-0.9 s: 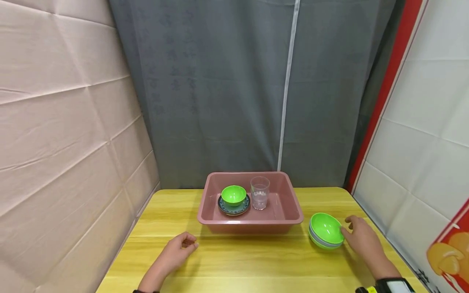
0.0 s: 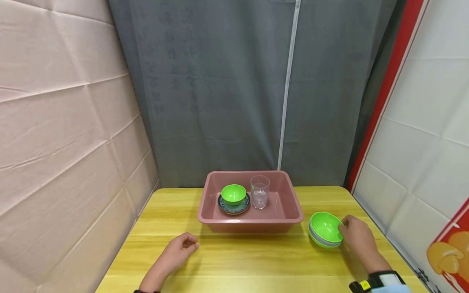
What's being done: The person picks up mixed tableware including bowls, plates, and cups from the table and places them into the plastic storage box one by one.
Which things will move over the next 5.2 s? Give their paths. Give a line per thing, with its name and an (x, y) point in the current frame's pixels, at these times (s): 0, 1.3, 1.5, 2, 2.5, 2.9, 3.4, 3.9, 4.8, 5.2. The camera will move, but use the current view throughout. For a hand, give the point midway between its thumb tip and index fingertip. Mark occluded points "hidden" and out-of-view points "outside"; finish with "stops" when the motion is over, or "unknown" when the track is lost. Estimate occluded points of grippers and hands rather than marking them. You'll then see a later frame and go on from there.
green plastic bowl: (326, 227) (322, 224) (311, 229) (281, 236) (262, 240) (256, 243) (252, 244) (240, 231) (232, 187) (233, 182)
left hand: (197, 246) (199, 244) (205, 242) (226, 242) (241, 239) (242, 241) (236, 242) (224, 229) (218, 187) (219, 184)
right hand: (346, 227) (339, 223) (327, 226) (294, 230) (275, 234) (269, 238) (265, 238) (272, 242) (277, 260) (277, 261)

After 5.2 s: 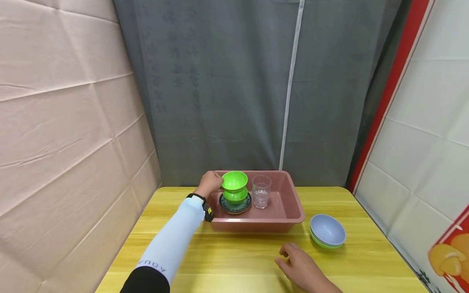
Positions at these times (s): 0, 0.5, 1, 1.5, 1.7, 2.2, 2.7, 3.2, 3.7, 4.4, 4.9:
left hand: (221, 184) (219, 183) (219, 188) (222, 194) (222, 194) (223, 194) (225, 186) (210, 186) (189, 219) (203, 251) (206, 255)
right hand: (277, 261) (278, 263) (280, 264) (281, 264) (281, 265) (281, 265) (281, 265) (283, 265) (285, 263) (287, 261) (322, 231)

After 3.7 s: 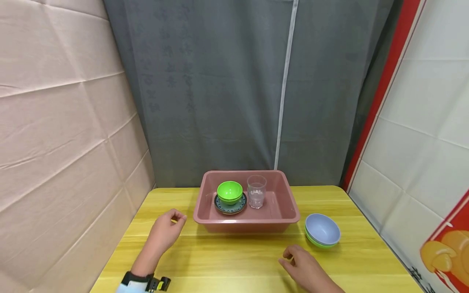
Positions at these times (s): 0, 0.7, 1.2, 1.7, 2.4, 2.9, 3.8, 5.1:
light blue plastic bowl: (322, 230) (322, 230) (322, 230) (320, 228) (320, 229) (320, 229) (315, 236) (252, 257)
left hand: (184, 220) (198, 253) (201, 257) (201, 258) (199, 258) (199, 259) (204, 254) (239, 256)
right hand: (281, 263) (283, 261) (318, 230) (336, 225) (337, 228) (338, 226) (328, 231) (265, 253)

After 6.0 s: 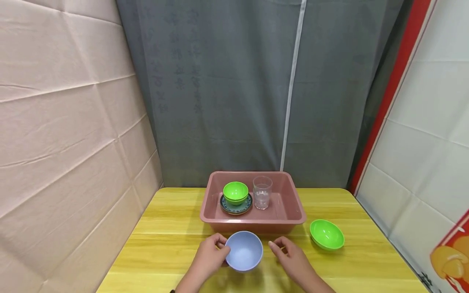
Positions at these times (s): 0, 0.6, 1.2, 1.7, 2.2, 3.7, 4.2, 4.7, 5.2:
light blue plastic bowl: (244, 251) (233, 216) (230, 182) (231, 179) (234, 185) stops
left hand: (229, 251) (218, 213) (216, 182) (218, 180) (220, 186) (222, 181) (217, 207) (222, 245) (223, 251)
right hand: (271, 248) (272, 258) (273, 260) (275, 261) (278, 262) (280, 264) (280, 263) (280, 260) (283, 259)

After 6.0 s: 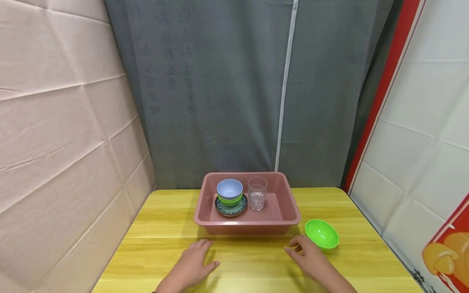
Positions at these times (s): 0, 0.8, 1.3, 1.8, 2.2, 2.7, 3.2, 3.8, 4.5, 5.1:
green plastic bowl: (322, 234) (322, 234) (320, 234) (320, 235) (323, 234) (315, 230) (284, 232) (258, 236) (250, 234) (246, 230)
left hand: (216, 254) (215, 254) (213, 252) (213, 253) (211, 253) (210, 248) (221, 238) (237, 230) (236, 229) (230, 226)
right hand: (288, 251) (334, 226) (337, 231) (337, 234) (337, 232) (328, 226) (295, 227) (269, 231) (261, 230) (265, 227)

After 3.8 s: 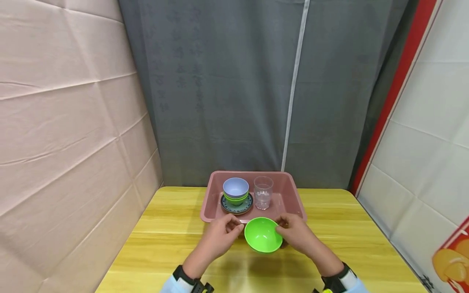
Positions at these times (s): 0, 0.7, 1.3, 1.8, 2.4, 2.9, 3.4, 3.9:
green plastic bowl: (263, 234) (256, 233) (252, 228) (234, 214) (231, 187) (234, 178) (236, 181) (236, 184)
left hand: (242, 228) (241, 227) (236, 224) (219, 210) (217, 185) (222, 177) (223, 183) (223, 186)
right hand: (274, 230) (267, 229) (270, 226) (316, 225) (317, 237) (315, 240) stops

